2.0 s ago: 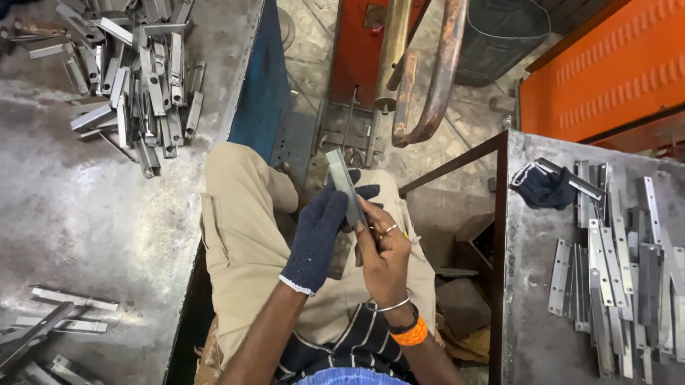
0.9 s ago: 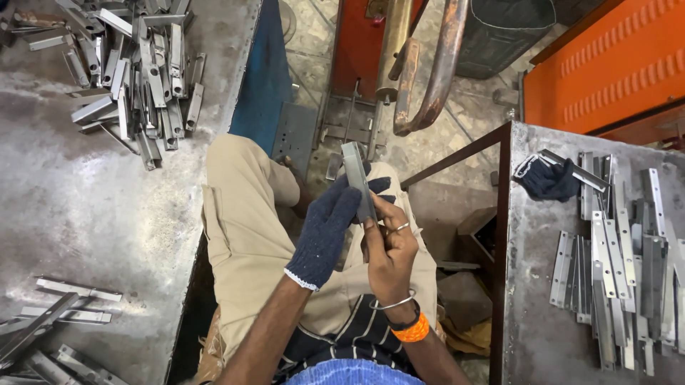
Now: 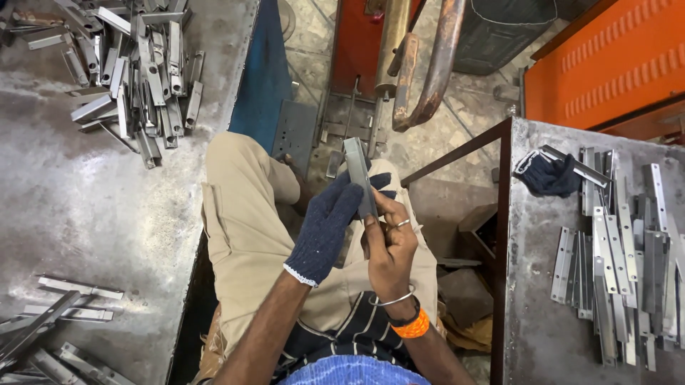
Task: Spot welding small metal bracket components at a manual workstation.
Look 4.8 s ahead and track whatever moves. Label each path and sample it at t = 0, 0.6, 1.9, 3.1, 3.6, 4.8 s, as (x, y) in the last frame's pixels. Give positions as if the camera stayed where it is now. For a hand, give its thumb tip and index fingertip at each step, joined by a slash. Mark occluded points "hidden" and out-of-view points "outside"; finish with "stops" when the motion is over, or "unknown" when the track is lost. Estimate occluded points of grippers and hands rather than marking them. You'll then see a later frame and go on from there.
metal bracket assembly: (361, 180) (358, 179) (429, 150) (425, 111) (423, 95) (39, 318)
left hand: (355, 193)/(362, 181) (352, 188)/(365, 173) (417, 156)/(425, 143) (403, 142)/(409, 122) (422, 159)/(406, 112) (77, 299)/(61, 312)
right hand: (368, 217)/(373, 190) (367, 216)/(371, 189) (430, 193)/(437, 174) (412, 170)/(436, 121) (410, 162)/(424, 117) (179, 262)/(180, 251)

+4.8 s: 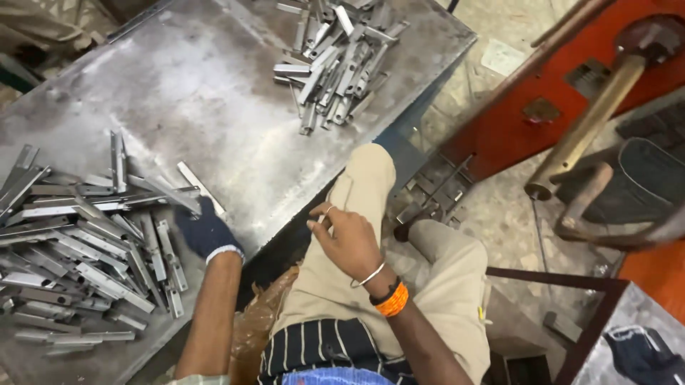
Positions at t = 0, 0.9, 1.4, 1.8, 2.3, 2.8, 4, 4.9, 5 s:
short metal channel: hidden hidden (303, 110) (287, 157) (360, 160) (453, 211) (451, 251) (489, 260) (483, 259)
left hand: (205, 198)/(188, 199) (331, 92)/(317, 84) (306, 126)/(295, 131) (288, 163)/(276, 155) (351, 164)/(346, 150) (441, 228)/(440, 191) (447, 249)/(450, 215) (499, 283)/(515, 240) (493, 277)/(511, 251)
right hand: (310, 224)/(313, 215) (366, 154)/(349, 147) (365, 152)/(348, 143) (365, 152)/(347, 143) (373, 161)/(366, 150) (467, 230)/(474, 213) (449, 270)/(459, 271) (498, 269)/(489, 272) (490, 269)/(480, 278)

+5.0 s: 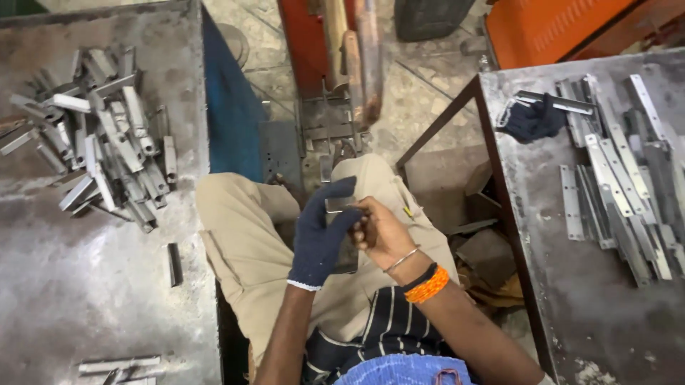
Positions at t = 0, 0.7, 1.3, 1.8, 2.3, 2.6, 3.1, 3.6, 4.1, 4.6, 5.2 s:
short metal channel: (342, 204) (383, 219) (344, 212) (294, 220) (319, 224) (333, 200) (369, 185) (370, 185) (369, 186) (364, 189) (351, 194)
long perforated metal strip: (572, 202) (584, 189) (515, 176) (346, 249) (349, 214) (339, 219) (376, 201) (378, 201) (375, 202) (370, 205) (356, 211)
left hand: (354, 216)/(347, 184) (379, 197)/(394, 196) (337, 200)/(350, 196) (274, 218)/(285, 208) (304, 219)/(318, 206) (328, 210)/(343, 198) (366, 198)/(378, 188) (369, 202)/(377, 186) (366, 204)/(375, 193) (360, 205)/(378, 191) (345, 201)/(360, 183)
right hand: (361, 202)/(360, 216) (566, 208)/(574, 206) (489, 197)/(498, 192) (371, 221)/(373, 191) (362, 227)/(359, 201) (360, 234)/(356, 212) (387, 230)/(387, 204) (388, 232)/(390, 208) (385, 231)/(388, 208) (382, 233)/(382, 210) (369, 242)/(365, 210)

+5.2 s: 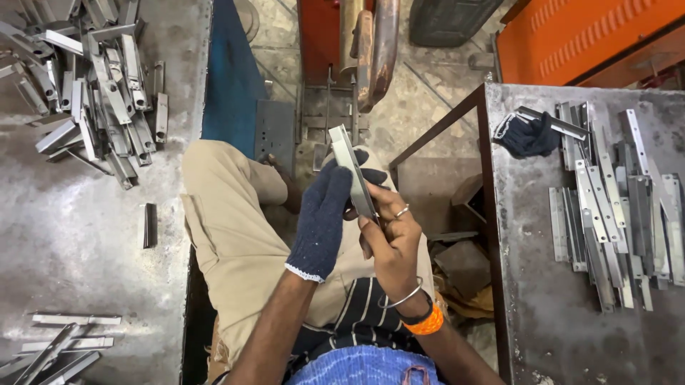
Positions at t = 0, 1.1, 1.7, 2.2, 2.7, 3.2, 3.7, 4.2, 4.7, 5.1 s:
short metal channel: (350, 169) (374, 136) (371, 109) (367, 105) (363, 110) (116, 268) (52, 311) stops
long perforated metal strip: (356, 180) (377, 143) (369, 99) (366, 93) (363, 103) (112, 265) (47, 310) stops
short metal channel: (148, 226) (148, 226) (148, 226) (148, 226) (148, 226) (148, 226) (148, 226) (148, 218) (152, 215) (145, 212)
short metal channel: (151, 226) (151, 226) (151, 226) (151, 226) (151, 226) (151, 226) (151, 226) (154, 217) (161, 213) (163, 215)
left hand: (345, 172)/(360, 158) (367, 130)/(348, 101) (359, 125)/(348, 100) (370, 141)/(354, 103) (353, 159)/(345, 131) (115, 272)/(122, 274) (153, 232)/(113, 229) (168, 226)/(151, 231) (155, 205)/(134, 219) (141, 208)/(128, 210)
right hand: (363, 218)/(363, 185) (380, 171)/(385, 149) (377, 150)/(385, 98) (365, 142)/(373, 102) (363, 165)/(374, 126) (190, 271)/(190, 263) (202, 238)/(195, 238) (208, 232)/(199, 232) stops

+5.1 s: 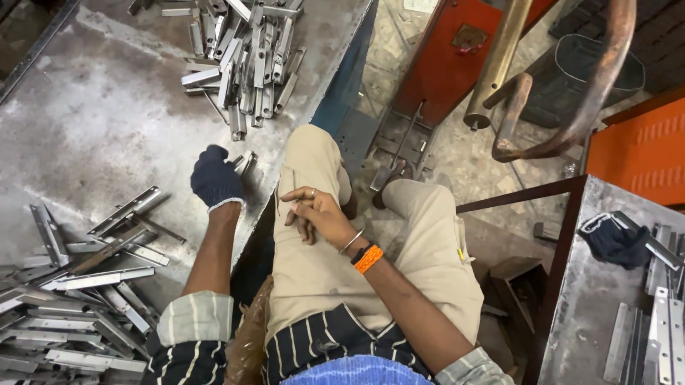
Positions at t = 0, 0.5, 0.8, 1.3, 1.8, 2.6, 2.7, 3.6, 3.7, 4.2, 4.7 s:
short metal channel: (237, 164) (237, 163) (229, 165) (361, 168) (484, 237) (486, 244) (488, 243) (470, 217) (469, 214) stops
long perforated metal strip: hidden hidden hidden hidden hidden (627, 318) (628, 320) (473, 226) (469, 225) (467, 216) (470, 219)
left hand: (234, 159)/(224, 156) (237, 168)/(226, 171) (220, 166)/(219, 169) (337, 173)/(345, 147) (484, 242)/(484, 238) (489, 222)/(497, 235) (487, 223)/(494, 230) (462, 214)/(471, 213) (465, 211)/(477, 212) (462, 213)/(473, 207) (464, 217)/(473, 209)
right hand: (294, 206)/(284, 201) (295, 206)/(284, 201) (297, 205)/(286, 201) (381, 171)/(375, 161) (532, 252)/(525, 250) (600, 315)/(626, 319) (600, 318)/(619, 324) (480, 244)/(482, 232) (472, 243)/(474, 231) (463, 247)/(474, 224) (463, 250)/(476, 228)

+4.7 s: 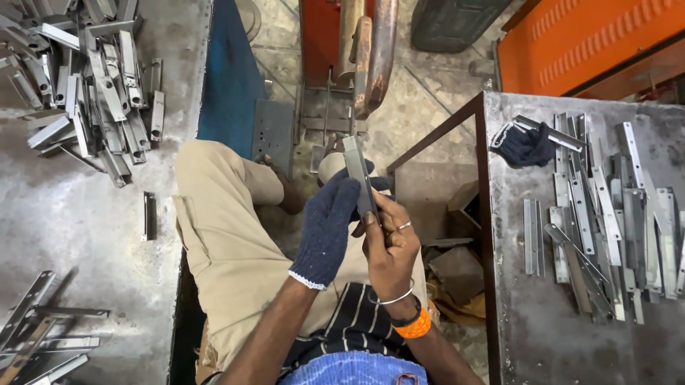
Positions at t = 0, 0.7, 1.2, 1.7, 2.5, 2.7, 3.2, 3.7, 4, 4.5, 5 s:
short metal channel: (359, 175) (358, 176) (360, 177) (366, 172) (380, 134) (383, 117) (379, 92) (380, 102) (374, 118) (300, 144) (297, 159)
long perforated metal strip: (363, 185) (363, 186) (365, 187) (371, 182) (385, 146) (385, 125) (378, 80) (379, 90) (374, 115) (308, 152) (301, 178)
left hand: (352, 186)/(364, 174) (349, 186)/(366, 194) (352, 191)/(365, 196) (360, 186)/(378, 185) (373, 142)/(388, 159) (375, 117)/(398, 124) (377, 134)/(366, 93) (386, 160)/(369, 112) (358, 169)/(353, 134) (294, 172)/(314, 177) (279, 161)/(306, 153)
right hand: (368, 217)/(373, 191) (369, 221)/(374, 191) (369, 220)/(375, 191) (375, 218)/(380, 192) (388, 180)/(394, 152) (389, 179)/(399, 133) (386, 155)/(387, 93) (380, 161)/(392, 109) (374, 183)/(383, 140) (318, 214)/(325, 184) (337, 205)/(319, 204)

